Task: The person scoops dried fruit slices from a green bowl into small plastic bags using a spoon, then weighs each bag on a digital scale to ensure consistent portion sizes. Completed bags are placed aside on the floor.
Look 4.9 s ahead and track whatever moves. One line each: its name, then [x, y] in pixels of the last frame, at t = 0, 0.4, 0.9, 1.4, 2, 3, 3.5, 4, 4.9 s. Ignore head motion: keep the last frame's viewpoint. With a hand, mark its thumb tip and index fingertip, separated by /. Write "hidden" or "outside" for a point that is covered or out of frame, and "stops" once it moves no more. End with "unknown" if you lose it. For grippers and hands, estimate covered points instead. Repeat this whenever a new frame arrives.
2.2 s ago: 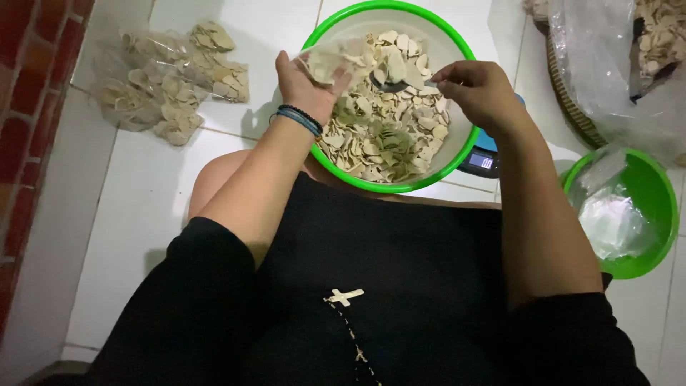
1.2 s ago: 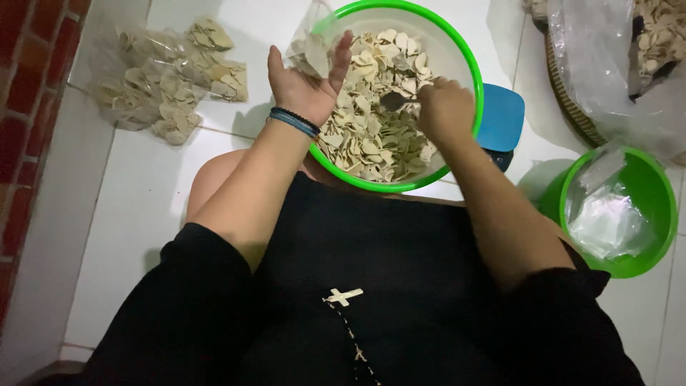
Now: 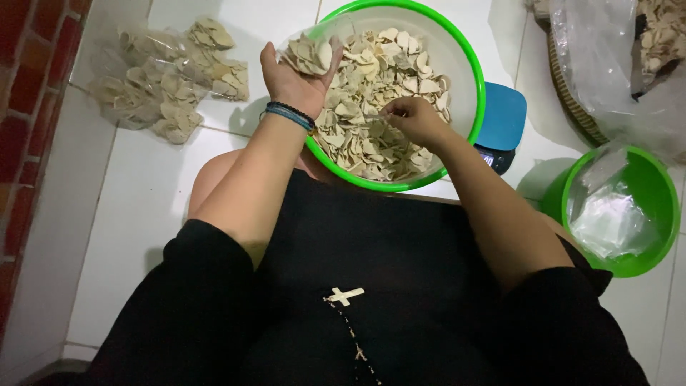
metal spoon: [375, 116] [410, 91] [377, 62] [431, 81] [430, 137] [438, 152] hidden hidden hidden
small clear plastic bag of dried slices: [310, 54] [322, 63] [358, 70] [320, 59] [341, 52] [360, 39] [390, 58] [390, 51] [383, 58]
left hand: [268, 45]/[299, 35] [281, 51]/[312, 49] [326, 47]/[369, 50] [296, 49]/[334, 31] [312, 36]/[345, 25] [361, 59]/[378, 35] [382, 68]/[402, 71] [389, 78]/[383, 60] [384, 68]/[391, 55]
right hand: [388, 118]/[382, 120] [432, 94]/[426, 95] [410, 66]/[400, 62] [468, 87]/[449, 80] [457, 130]/[453, 145] [456, 140]/[457, 143] [419, 69]/[418, 68] [420, 72]/[431, 64] [406, 68]/[420, 39]

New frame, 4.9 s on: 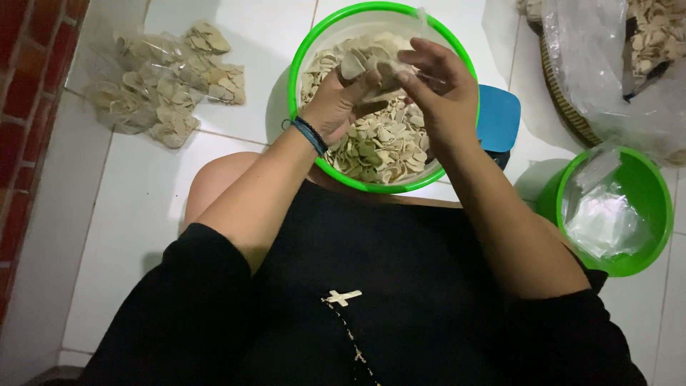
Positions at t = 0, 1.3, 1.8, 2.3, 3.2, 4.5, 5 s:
metal spoon: hidden [442, 113] [420, 127] [403, 125] [394, 72] [408, 131] [413, 135]
small clear plastic bag of dried slices: [375, 64] [319, 46] [323, 53] [324, 54] [370, 88] [343, 61] [373, 69]
left hand: [376, 74]/[384, 60] [277, 30]/[339, 34] [287, 31]/[320, 44] [289, 31]/[312, 53] [350, 57]/[368, 68] [299, 38]/[348, 39] [341, 47]/[370, 46]
right hand: [398, 74]/[412, 45] [466, 107]/[452, 113] [433, 120]/[433, 124] [412, 124]/[412, 128] [439, 77]/[428, 89] [424, 140]/[424, 146] [383, 86]/[398, 69]

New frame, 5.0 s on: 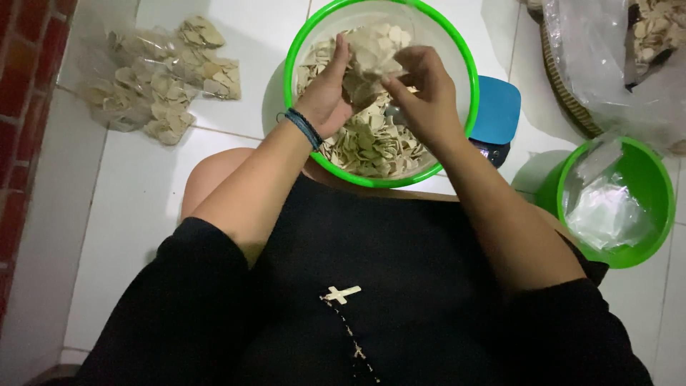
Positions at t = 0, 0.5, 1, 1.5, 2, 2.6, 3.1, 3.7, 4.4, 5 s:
metal spoon: [399, 117] [399, 117] [399, 117] [399, 117] [399, 117] [399, 117] [399, 117] [399, 117] [399, 117] [413, 130]
small clear plastic bag of dried slices: [372, 62] [502, 33] [499, 107] [497, 110] [497, 110] [497, 110] [496, 111] [500, 105] [381, 52] [324, 53]
left hand: [340, 40]/[369, 38] [353, 48]/[378, 57] [354, 46]/[367, 66] [345, 42]/[356, 62] [297, 34]/[306, 43] [294, 34]/[305, 42] [297, 35]/[307, 43] [298, 37]/[308, 44] [351, 48]/[372, 42] [295, 26]/[315, 27]
right hand: [383, 79]/[397, 61] [544, 12]/[547, 7] [521, 104]/[524, 102] [546, 120]/[542, 125] [545, 124]/[544, 129] [536, 119]/[530, 125] [541, 129]/[526, 125] [531, 99]/[536, 96] [423, 31]/[429, 39] [429, 145]/[438, 145]

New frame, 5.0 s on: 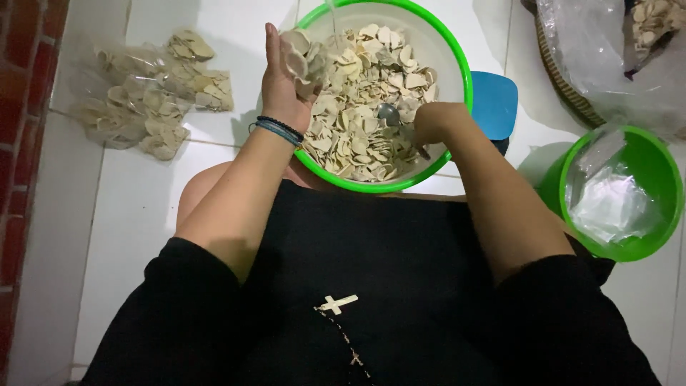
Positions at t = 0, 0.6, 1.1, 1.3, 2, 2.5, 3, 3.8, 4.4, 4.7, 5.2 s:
metal spoon: [403, 128] [404, 104] [402, 107] [401, 101] [399, 61] [427, 22] [402, 118] [408, 119] stops
small clear plastic bag of dried slices: [307, 56] [312, 61] [315, 62] [314, 62] [350, 85] [326, 65] [324, 63] [420, 27] [486, 104] stops
left hand: [269, 32]/[294, 31] [276, 33]/[296, 35] [275, 34]/[297, 37] [277, 35]/[289, 37] [323, 51]/[326, 67] [288, 38]/[323, 41] [285, 36]/[326, 42] [334, 53]/[360, 49] [290, 45]/[311, 58] [289, 44]/[311, 58] [274, 38]/[295, 53]
right hand: [420, 141]/[429, 142] [446, 89]/[423, 90] [431, 91]/[416, 99] [432, 88]/[420, 94] [440, 49]/[431, 54] [485, 17]/[475, 22] [425, 121]/[429, 131] [468, 6]/[464, 5] [507, 94]/[503, 97] [506, 96]/[501, 95] [540, 90]/[548, 92]

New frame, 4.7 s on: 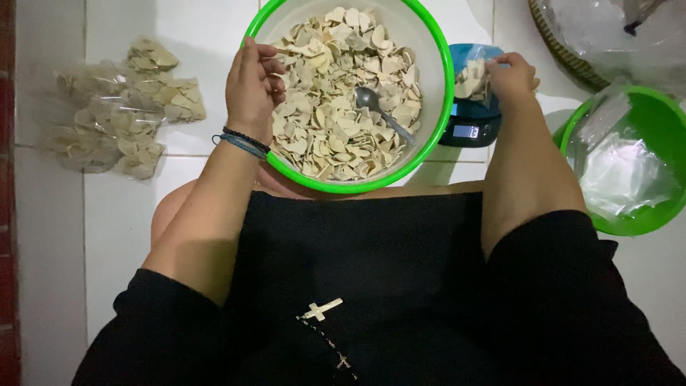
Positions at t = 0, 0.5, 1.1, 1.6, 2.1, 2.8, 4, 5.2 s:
metal spoon: [383, 114] [383, 114] [383, 114] [383, 114] [383, 114] [379, 105] outside [355, 58]
small clear plastic bag of dried slices: [474, 78] [477, 76] [475, 75] [497, 1] [286, 45] [281, 48] [297, 61] [308, 70]
left hand: [246, 41]/[274, 54] [228, 37]/[256, 50] [232, 37]/[258, 50] [253, 40]/[275, 51] [258, 44]/[313, 33] [266, 44]/[272, 37] [281, 57]/[290, 57] [308, 76]/[309, 73]
right hand: [497, 64]/[492, 63] [535, 53]/[545, 53] [491, 64]/[497, 66] outside [314, 31]/[322, 34] [402, 121]/[404, 119] [445, 10]/[442, 10] [386, 49]/[385, 56]

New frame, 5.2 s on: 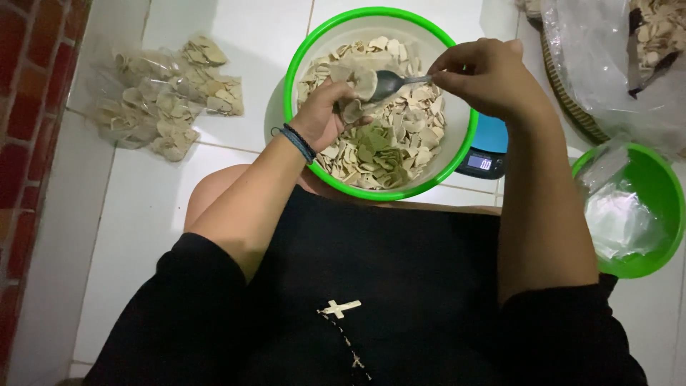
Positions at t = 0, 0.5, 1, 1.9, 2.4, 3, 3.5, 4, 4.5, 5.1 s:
metal spoon: [407, 80] [417, 72] [412, 82] [418, 133] [418, 142] stops
small clear plastic bag of dried slices: [356, 86] [354, 85] [355, 84] [336, 68] [346, 68] [499, 28] [501, 117] stops
left hand: [357, 90]/[358, 88] [357, 83]/[353, 78] [362, 81]/[355, 67] [311, 47]/[333, 48] [316, 47]/[359, 46] [318, 52]/[345, 51] [303, 49]/[333, 52] [298, 46]/[324, 49] [285, 44]/[305, 56] [281, 46]/[302, 59]
right hand: [436, 76]/[432, 83] [451, 67]/[449, 72] [443, 74]/[441, 78] [435, 129]/[441, 141] [375, 85]/[378, 61] [529, 26]/[519, 30] [526, 102]/[517, 104] [518, 103]/[511, 102] [546, 108]/[550, 111] [525, 114]/[525, 116]

